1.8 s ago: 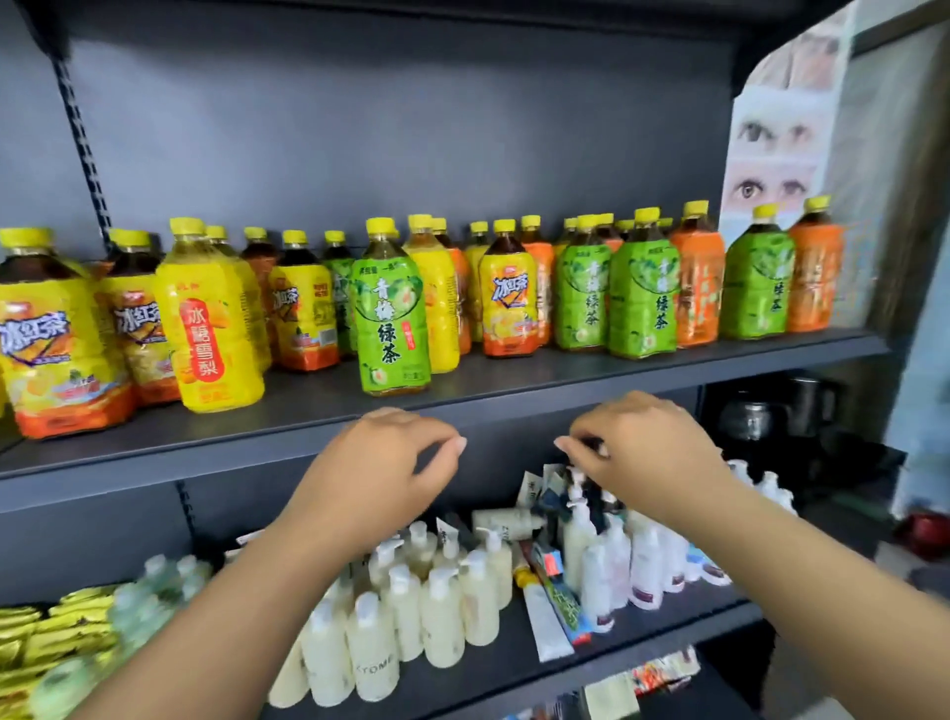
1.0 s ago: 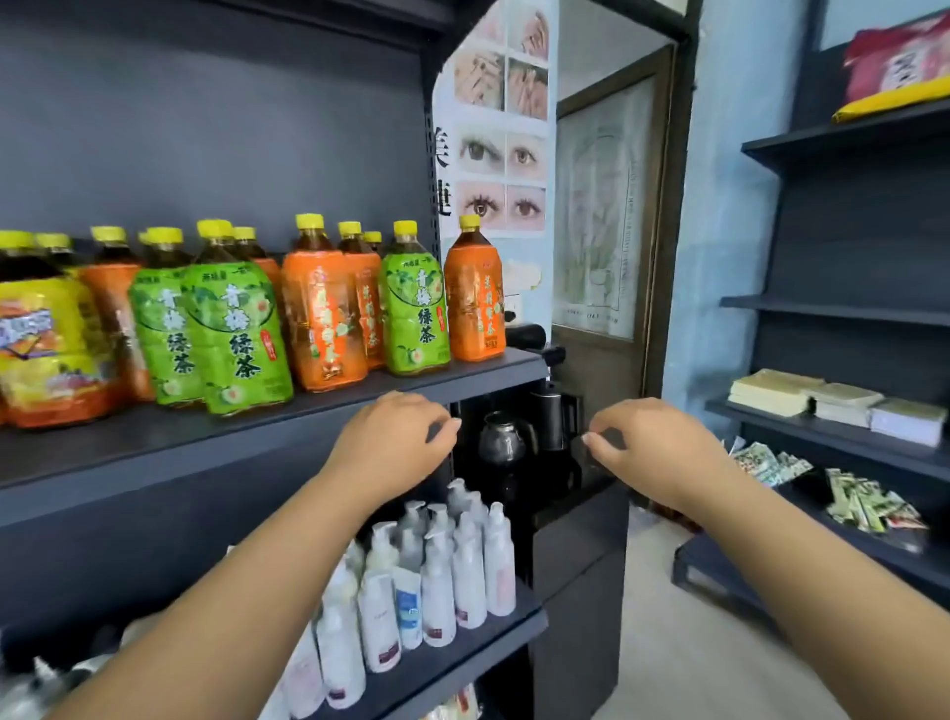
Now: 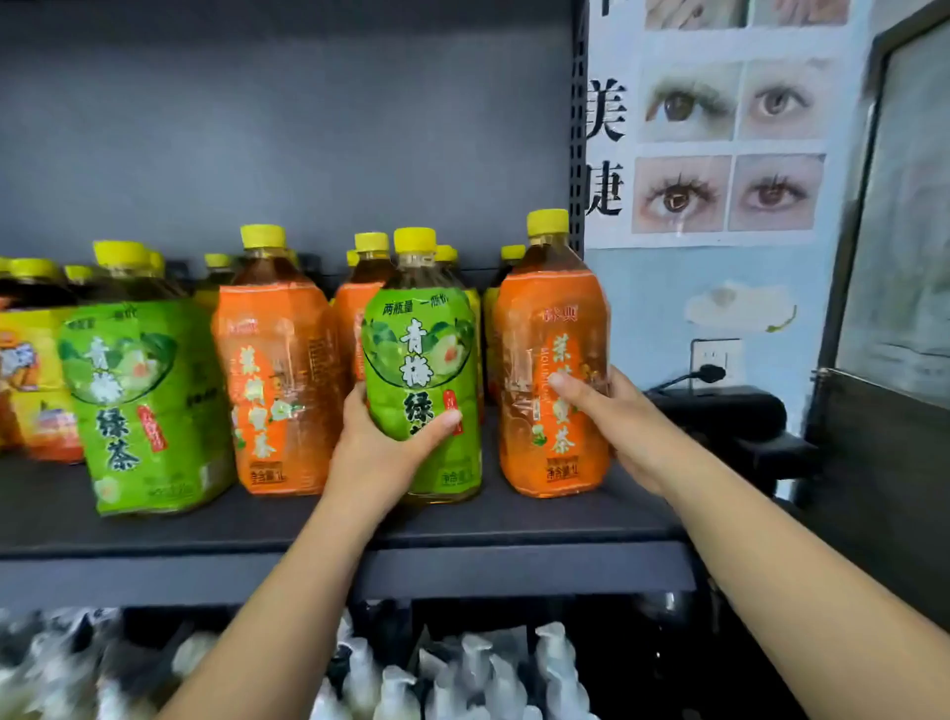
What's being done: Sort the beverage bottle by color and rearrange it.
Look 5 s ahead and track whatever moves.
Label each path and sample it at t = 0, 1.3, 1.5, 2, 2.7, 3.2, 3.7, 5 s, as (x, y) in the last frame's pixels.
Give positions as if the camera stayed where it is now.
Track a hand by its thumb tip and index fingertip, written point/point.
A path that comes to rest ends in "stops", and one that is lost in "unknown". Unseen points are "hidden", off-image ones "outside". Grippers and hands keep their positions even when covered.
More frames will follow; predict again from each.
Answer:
orange jasmine honey tea bottle: (552, 364) (532, 357) (508, 368) (534, 386) outside outside outside outside
green plum tea bottle: (422, 377) (393, 383) (379, 386) (395, 389) stops
green plum tea bottle: (144, 389) (144, 389) (144, 389) (144, 389) (144, 389) (142, 388) (158, 387) (113, 388)
left hand: (468, 410)/(385, 375) (461, 416)/(361, 378) (430, 417)/(351, 383) (440, 432)/(366, 355) outside outside outside outside
right hand: (538, 377)/(554, 352) (518, 387)/(517, 362) (496, 403)/(495, 367) (533, 452)/(513, 395) outside (104, 435)/(203, 389) (100, 444)/(218, 392) (19, 365)/(119, 351)

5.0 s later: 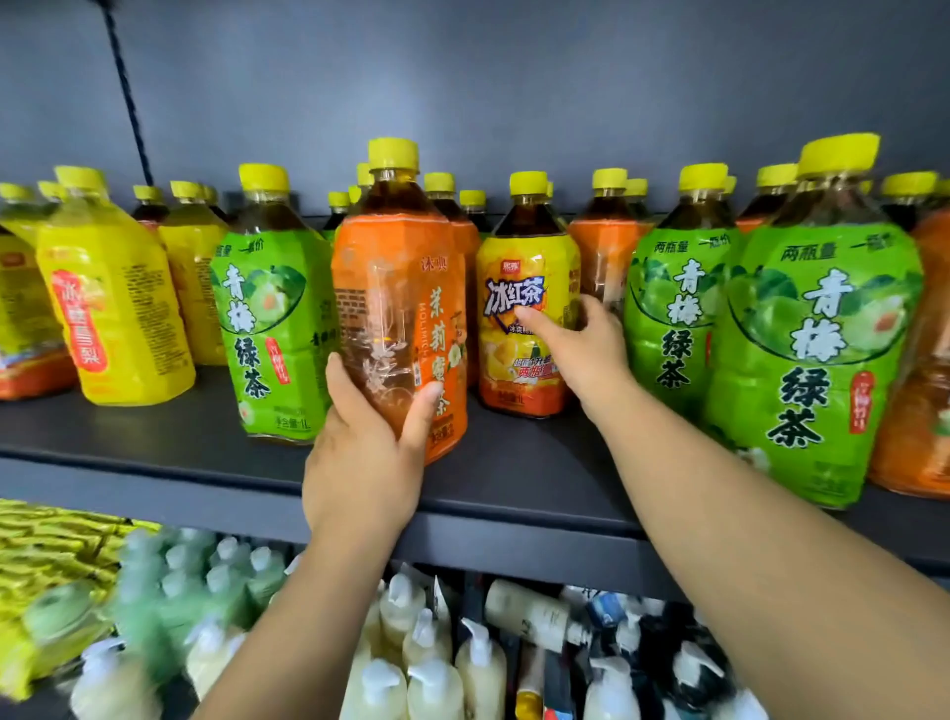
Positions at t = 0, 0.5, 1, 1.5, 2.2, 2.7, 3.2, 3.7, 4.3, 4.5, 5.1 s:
green plum tea bottle: (813, 338) (813, 338) (813, 338) (813, 338) (813, 338) (813, 338) (813, 338) (745, 349) (516, 327) (532, 335) (532, 335)
yellow-label iced black tea bottle: (527, 304) (568, 335) (882, 384) (630, 360) (635, 348) (628, 345) (560, 338) (435, 375) (31, 329) (218, 321) hidden
left hand: (439, 388)/(330, 339) (432, 388)/(348, 332) outside/(752, 391) (694, 431)/(585, 360) (690, 411)/(569, 350) (680, 402)/(573, 345) (589, 402)/(499, 350) (481, 495)/(384, 378) outside/(62, 330) (248, 491)/(248, 341) outside
right hand: (513, 301)/(563, 290) (558, 335)/(589, 307) outside/(893, 358) outside outside outside (787, 340)/(935, 278) (679, 370)/(720, 331) (492, 325)/(584, 304) (567, 302)/(628, 275) unknown

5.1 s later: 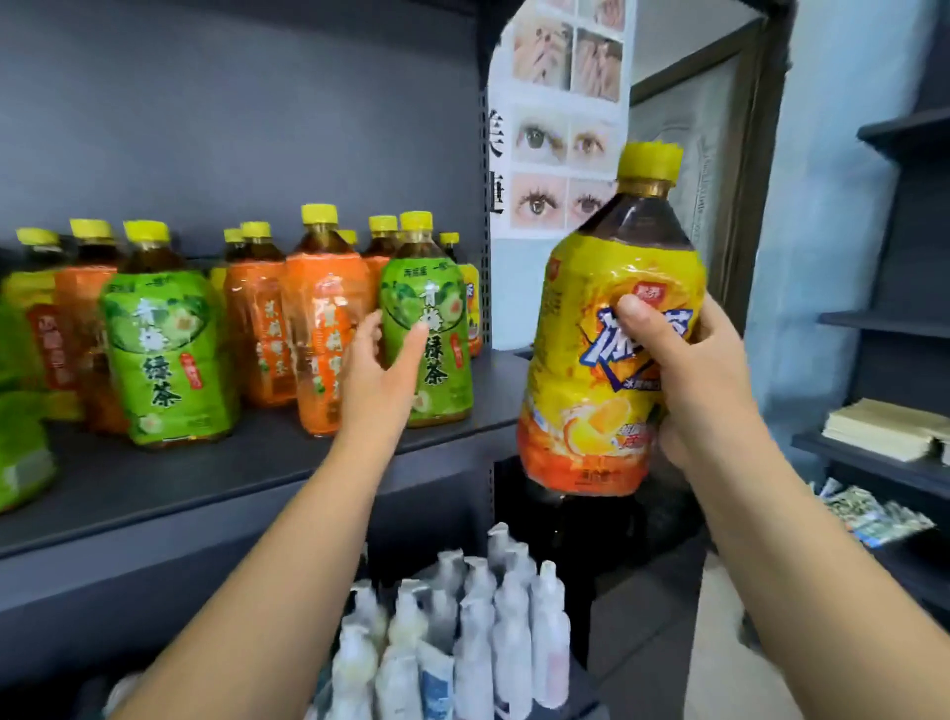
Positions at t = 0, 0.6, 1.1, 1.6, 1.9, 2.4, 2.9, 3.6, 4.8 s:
green plum tea bottle: (425, 327) (409, 330) (414, 332) (417, 329) (418, 329) (430, 334) (417, 353) hidden hidden
yellow-label iced black tea bottle: (612, 334) (570, 307) (501, 306) (477, 303) (482, 300) (482, 300) (482, 300) hidden hidden
orange jasmine honey tea bottle: (330, 330) (330, 330) (330, 330) (330, 330) (330, 330) (339, 328) (339, 399) hidden hidden
left hand: (424, 313)/(387, 303) (458, 342)/(374, 321) (474, 342)/(381, 321) (463, 342)/(395, 320) (430, 364)/(400, 344) (368, 322)/(301, 352) (355, 432)/(301, 420) unknown
right hand: (614, 305)/(629, 284) (560, 282)/(573, 270) (495, 283)/(503, 267) (476, 304)/(496, 278) (481, 284)/(446, 258) (435, 323)/(437, 305) (410, 358)/(411, 319) unknown

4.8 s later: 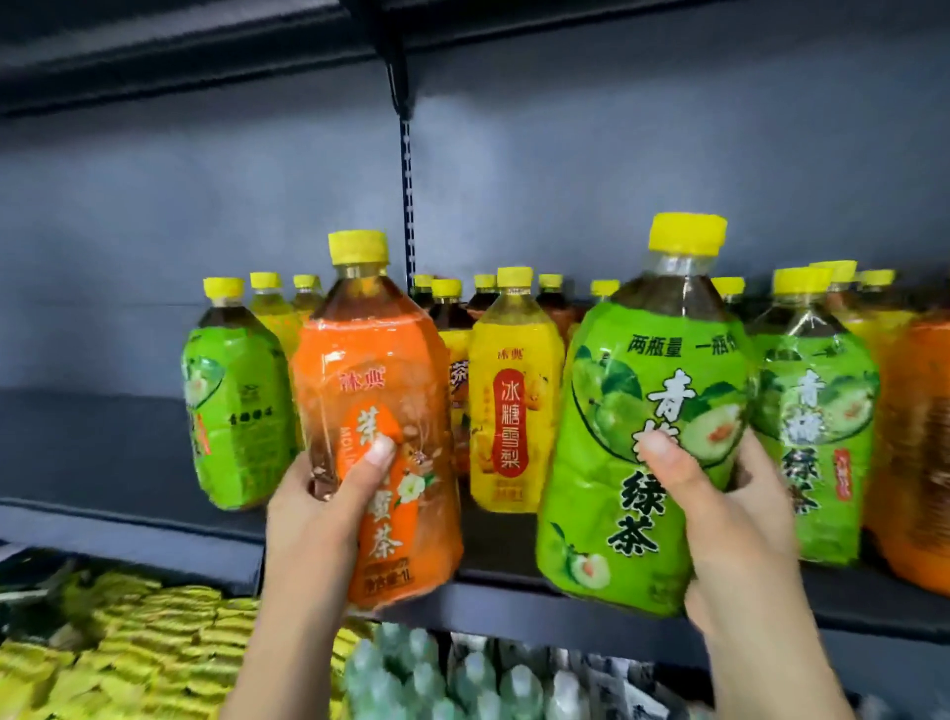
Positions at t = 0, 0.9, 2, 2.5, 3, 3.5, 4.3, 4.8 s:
green plum tea bottle: (649, 434) (486, 429) (524, 419) (522, 418) (508, 419) (482, 409) stops
orange jasmine honey tea bottle: (377, 438) (368, 411) (406, 404) (411, 403) (399, 406) (384, 406) stops
green plum tea bottle: (237, 404) (237, 404) (237, 404) (237, 404) (237, 404) (237, 403) (262, 412) (252, 410)
yellow pear drink bottle: (276, 327) (276, 327) (276, 327) (276, 327) (276, 327) (276, 327) (276, 327) (266, 377)
left hand: (396, 451)/(375, 442) (386, 409)/(362, 397) (418, 454)/(377, 415) (421, 446)/(377, 421) (364, 425)/(342, 403) (241, 400)/(218, 398) (237, 378)/(226, 361) (218, 355)/(251, 367)
right hand: (616, 469)/(655, 403) (458, 426)/(533, 363) (519, 410)/(567, 377) (511, 410)/(562, 377) (496, 408)/(549, 369) (319, 429)/(357, 354) (227, 418)/(309, 386) (202, 424)/(310, 386)

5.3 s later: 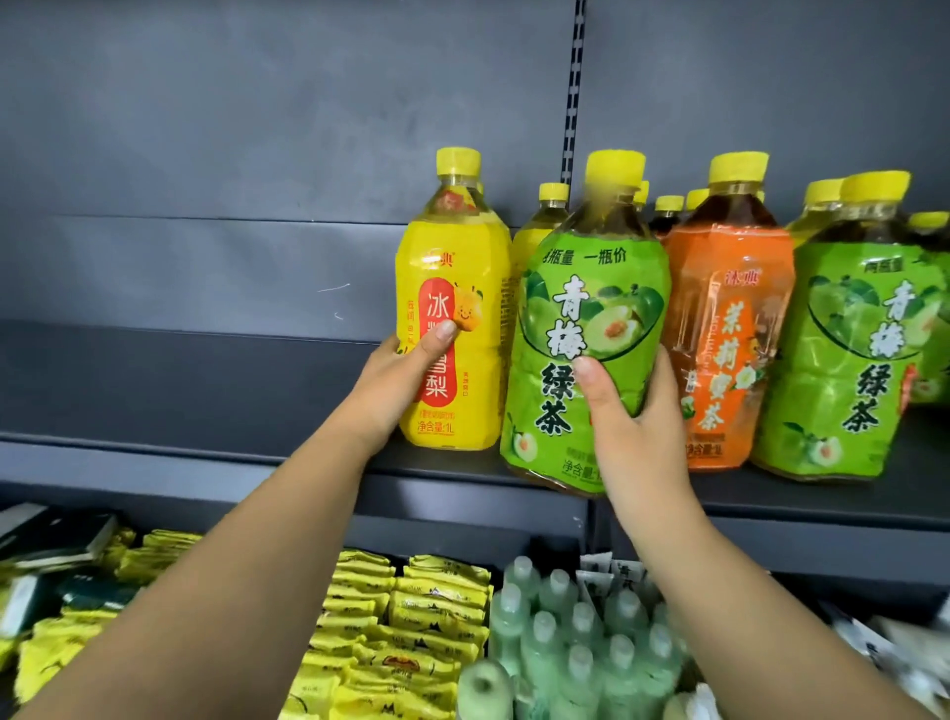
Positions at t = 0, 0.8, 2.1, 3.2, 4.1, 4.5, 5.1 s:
green plum tea bottle: (588, 341) (922, 388) outside outside outside outside outside
yellow pear drink bottle: (453, 312) (486, 309) outside outside outside stops
left hand: (464, 331)/(454, 327) (512, 299)/(466, 310) outside outside/(918, 286) outside outside outside
right hand: (582, 360)/(621, 311) outside/(942, 382) outside outside outside outside outside

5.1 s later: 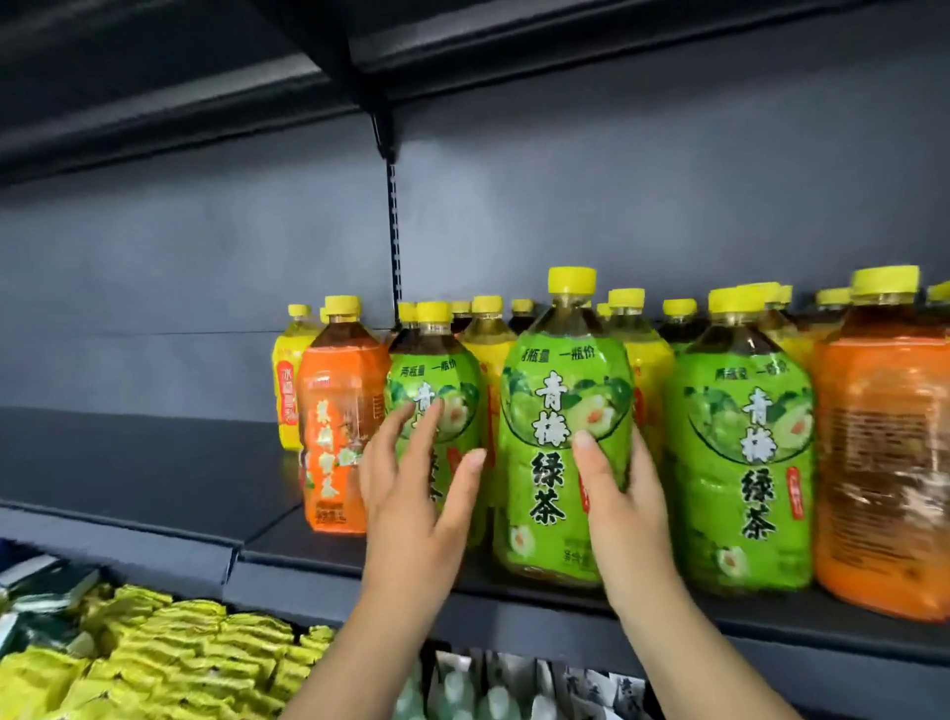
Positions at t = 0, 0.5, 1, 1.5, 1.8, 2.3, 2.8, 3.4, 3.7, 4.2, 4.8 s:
orange jasmine honey tea bottle: (888, 457) (888, 457) (888, 457) (888, 457) (883, 446) (915, 473) outside (243, 394) (152, 387) (237, 411) (336, 421)
green plum tea bottle: (435, 430) (433, 426) (460, 428) (467, 429) (467, 429) (467, 429) (467, 429) (467, 429) (463, 426) (502, 432) (569, 432)
green plum tea bottle: (564, 439) (523, 440) (553, 438) (573, 433) stops
green plum tea bottle: (739, 453) (739, 453) (739, 453) (739, 453) (739, 453) (728, 441) (714, 440) stops
left hand: (482, 458)/(449, 391) (451, 434)/(397, 383) (501, 424)/(419, 374) (637, 428)/(568, 350) (649, 425)/(592, 364) (776, 408)/(723, 334) outside/(867, 411) (189, 445)/(238, 380) (145, 413)/(115, 370) (230, 420)/(211, 376) (334, 411)/(308, 377)
right hand: (561, 427)/(590, 390) (530, 442)/(575, 392) (563, 408)/(642, 314) (747, 427)/(824, 365) (827, 438)/(916, 427) (903, 476)/(927, 443) outside (408, 417)/(448, 349) (403, 398)/(497, 326) (454, 399)/(519, 327) (520, 402)/(582, 332)

